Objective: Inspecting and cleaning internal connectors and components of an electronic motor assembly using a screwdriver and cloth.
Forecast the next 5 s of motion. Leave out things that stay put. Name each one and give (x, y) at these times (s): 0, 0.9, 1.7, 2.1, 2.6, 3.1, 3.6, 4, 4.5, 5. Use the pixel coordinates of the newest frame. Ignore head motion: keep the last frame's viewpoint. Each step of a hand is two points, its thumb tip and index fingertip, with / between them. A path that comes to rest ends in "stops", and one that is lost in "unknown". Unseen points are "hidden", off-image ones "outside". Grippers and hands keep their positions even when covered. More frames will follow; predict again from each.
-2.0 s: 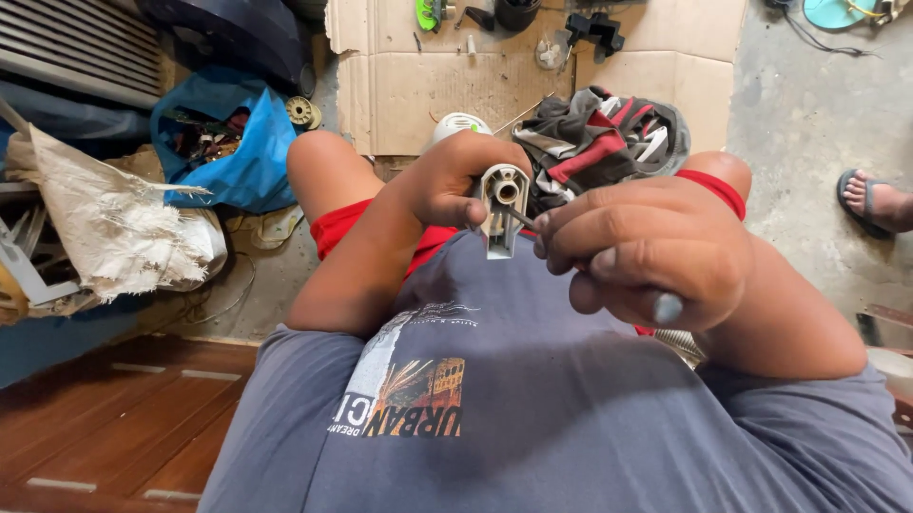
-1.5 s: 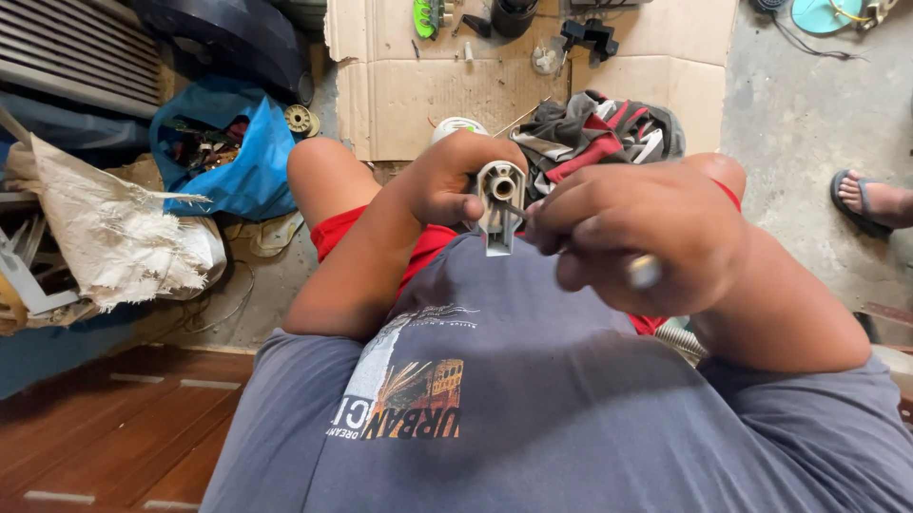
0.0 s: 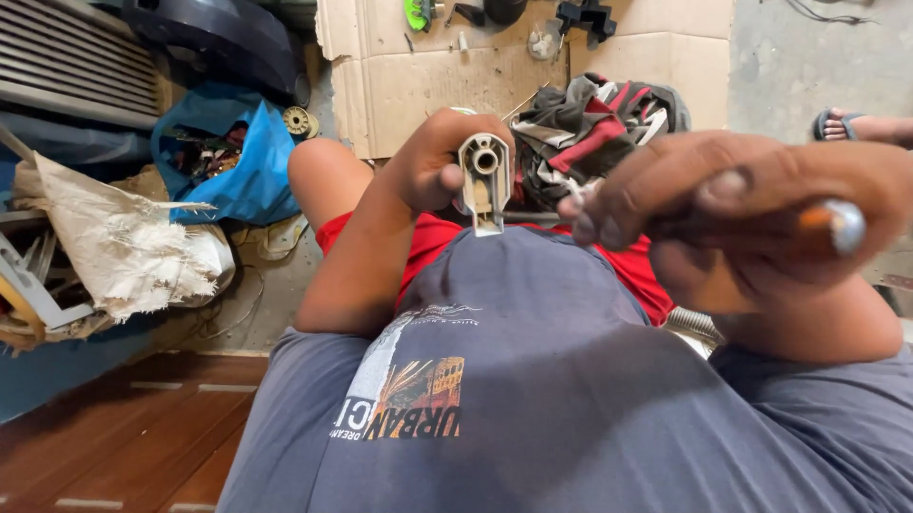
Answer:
white plastic fan stand housing: (484, 174) (487, 163) (489, 160) (490, 161) (494, 163) (491, 164) (500, 169) (489, 167) (490, 168) (432, 140)
orange-handled screwdriver: (606, 222) (552, 213) (561, 251) (618, 219) (568, 228) (571, 226) (557, 236) (594, 214) (599, 204) (624, 95)
left hand: (454, 180)/(505, 168) (458, 166)/(507, 154) (459, 163)/(513, 140) (463, 162)/(513, 143) (468, 164)/(516, 145) (464, 167)/(513, 147) (476, 175)/(517, 155) (465, 171)/(511, 151) (463, 171)/(512, 151) (386, 144)/(462, 126)
right hand: (657, 251)/(728, 186) (565, 236)/(598, 206) (594, 312)/(622, 278) (684, 255)/(727, 201) (600, 264)/(629, 236) (603, 260)/(636, 228) (588, 263)/(595, 223) (655, 216)/(684, 171) (674, 205)/(716, 133) (676, 76)/(690, 67)

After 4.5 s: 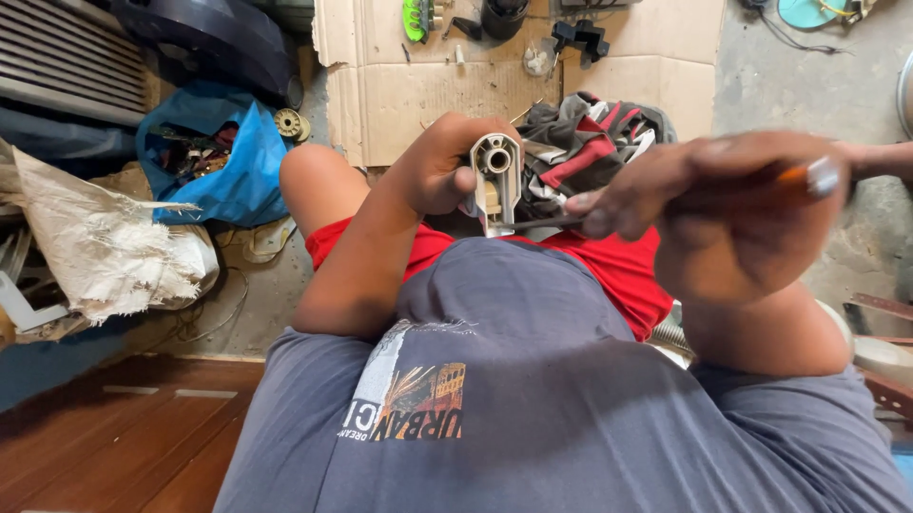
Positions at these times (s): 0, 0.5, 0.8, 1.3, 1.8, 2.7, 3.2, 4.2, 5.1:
white plastic fan stand housing: (495, 178) (440, 149) (437, 151) (444, 149) (473, 162) (490, 172) (496, 174) (494, 174) (478, 172)
orange-handled screwdriver: (606, 217) (619, 112) (679, 107) (624, 124) (648, 236) (614, 220) (555, 251) (595, 220) (704, 99)
left hand: (471, 181)/(515, 163) (397, 151)/(468, 136) (396, 154)/(462, 135) (406, 152)/(473, 134) (443, 164)/(495, 149) (470, 175)/(512, 154) (475, 180)/(516, 155) (473, 181)/(513, 156) (455, 171)/(500, 155)
right hand: (678, 221)/(720, 154) (668, 97)/(682, 89) (686, 110)/(706, 87) (650, 106)/(680, 106) (733, 282)/(703, 265) (693, 277)/(778, 190) (582, 294)/(588, 277) (634, 266)/(711, 191) (798, 80)/(879, 38)

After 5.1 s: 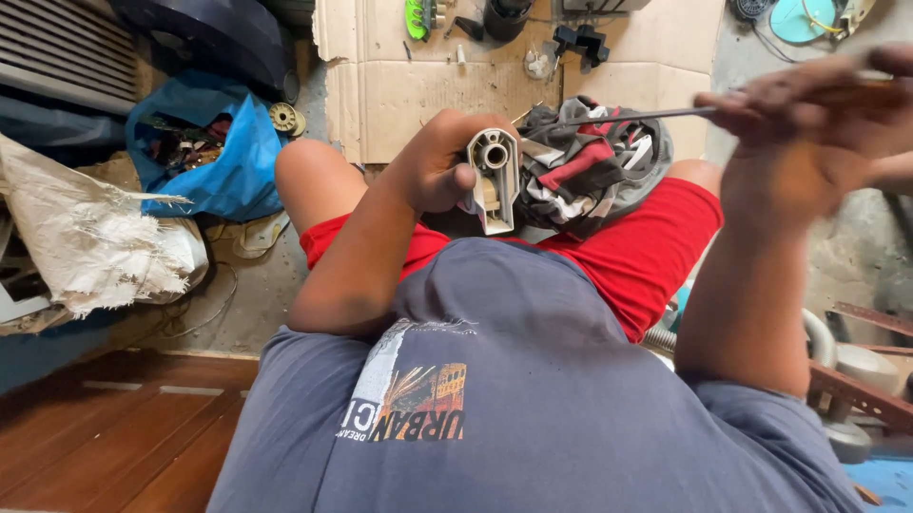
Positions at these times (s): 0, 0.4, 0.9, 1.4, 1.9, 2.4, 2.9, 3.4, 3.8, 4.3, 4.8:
white plastic fan stand housing: (492, 175) (495, 175) (479, 154) (436, 152) (439, 150) (439, 149) (437, 150) (438, 151) (440, 152) stops
orange-handled screwdriver: (713, 110) (691, 134) (640, 263) (607, 226) (589, 222) (575, 220) (560, 231) (557, 230) (566, 228) (539, 246) (530, 251)
left hand: (472, 174)/(512, 159) (454, 162)/(514, 171) (434, 166)/(494, 133) (431, 256)/(445, 161) (432, 239)/(447, 158) (440, 234)/(451, 154) (440, 238)/(451, 153) (439, 233)/(450, 147) (443, 232)/(454, 152) (427, 236)/(453, 148) (425, 238)/(453, 148)
right hand: (805, 94)/(886, 56) (699, 140)/(728, 114) (682, 315)/(766, 300) (671, 249)/(723, 224) (643, 233)/(692, 219) (629, 238)/(680, 218) (609, 252)/(655, 237) (603, 253)/(653, 235) (614, 247)/(663, 230) (579, 282)/(622, 277) (570, 287)/(609, 291)

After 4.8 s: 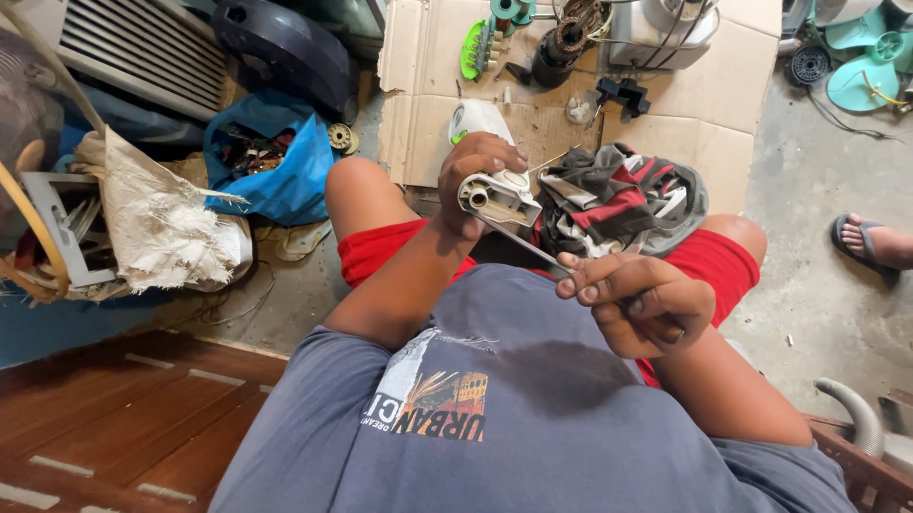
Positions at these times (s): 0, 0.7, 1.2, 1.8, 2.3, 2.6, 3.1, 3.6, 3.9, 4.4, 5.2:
white plastic fan stand housing: (491, 180) (486, 180) (489, 180) (490, 181) (497, 187) (505, 190) (518, 199) (519, 202) (518, 200) stops
orange-handled screwdriver: (566, 269) (550, 274) (557, 275) (580, 270) (608, 267) (644, 272) (580, 274) (621, 255) (626, 271) (622, 263) (637, 242)
left hand: (469, 248)/(504, 171) (466, 242)/(501, 169) (466, 244)/(504, 166) (467, 242)/(503, 168) (488, 235)/(514, 171) (494, 236)/(523, 175) (498, 252)/(541, 177) (514, 246)/(540, 185) (515, 242)/(539, 184) (510, 239)/(537, 179) (506, 237)/(533, 177)
right hand: (600, 307)/(638, 315) (577, 322)/(603, 334) (592, 330)/(613, 337) (622, 306)/(647, 315) (659, 304)/(699, 303) (702, 313)/(764, 312) (587, 312)/(617, 331) (662, 282)/(721, 297) (675, 306)/(736, 302) (655, 304)/(722, 318) (683, 276)/(740, 272)

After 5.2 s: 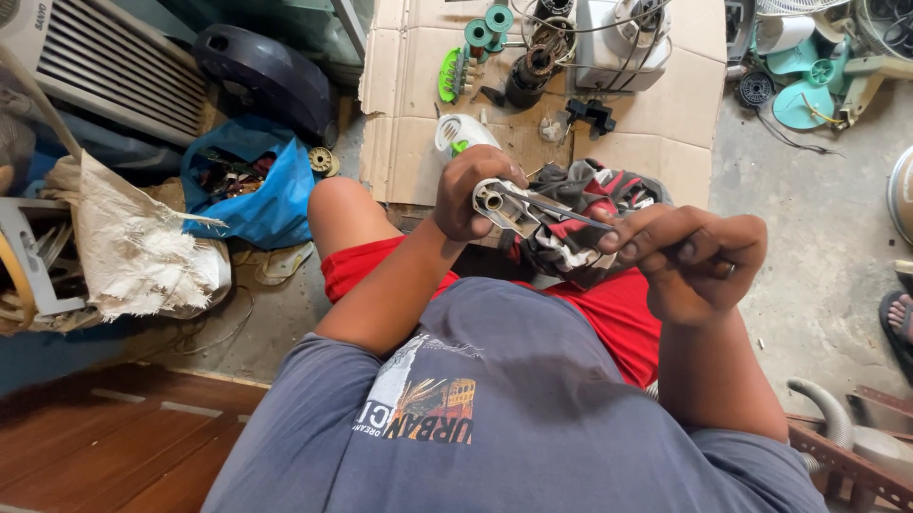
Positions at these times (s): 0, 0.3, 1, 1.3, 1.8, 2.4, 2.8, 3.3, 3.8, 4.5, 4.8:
white plastic fan stand housing: (495, 197) (497, 195) (504, 203) (507, 209) (509, 202) (509, 204) (511, 207) (514, 212) (519, 216) (512, 202) (514, 205)
orange-handled screwdriver: (611, 228) (613, 224) (592, 250) (591, 255) (586, 260) (576, 268) (562, 279) (575, 273) (595, 191) (595, 205) (624, 178)
left hand: (490, 232)/(513, 178) (489, 230)/(512, 180) (481, 243)/(529, 183) (484, 248)/(532, 188) (489, 245)/(529, 180) (491, 249)/(534, 186) (491, 254)/(535, 189) (488, 247)/(540, 200) (499, 205)/(543, 207) (484, 179)/(537, 197) (485, 181)/(538, 203)
right hand: (654, 257)/(703, 250) (660, 253)/(711, 245) (622, 294)/(644, 313) (610, 300)/(628, 312) (579, 301)/(608, 288) (569, 312)/(596, 313) (544, 323)/(570, 342) (554, 323)/(588, 333) (622, 231)/(608, 218) (629, 239)/(624, 243) (684, 179)/(712, 132)

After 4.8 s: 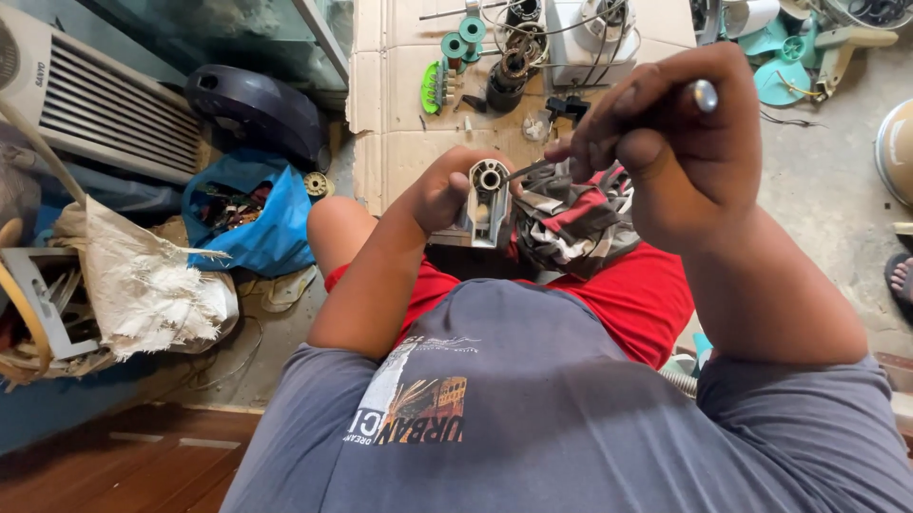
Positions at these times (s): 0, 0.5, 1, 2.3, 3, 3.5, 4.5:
white plastic fan stand housing: (488, 198) (497, 202) (499, 201) (502, 203) (502, 191) (509, 224) (503, 210)
orange-handled screwdriver: (573, 152) (571, 143) (530, 250) (542, 218) (539, 222) (549, 180) (548, 188)
left hand: (453, 176)/(513, 195) (470, 183)/(524, 197) (466, 179)/(523, 199) (478, 183)/(524, 199) (485, 183)/(522, 194) (497, 192)/(515, 205) (488, 185)/(526, 190)
right hand: (627, 145)/(649, 98) (616, 97)/(630, 69) (523, 356)/(513, 336) (562, 264)/(564, 265) (534, 249)/(521, 235) (544, 200)/(537, 163) (549, 209)/(532, 181)

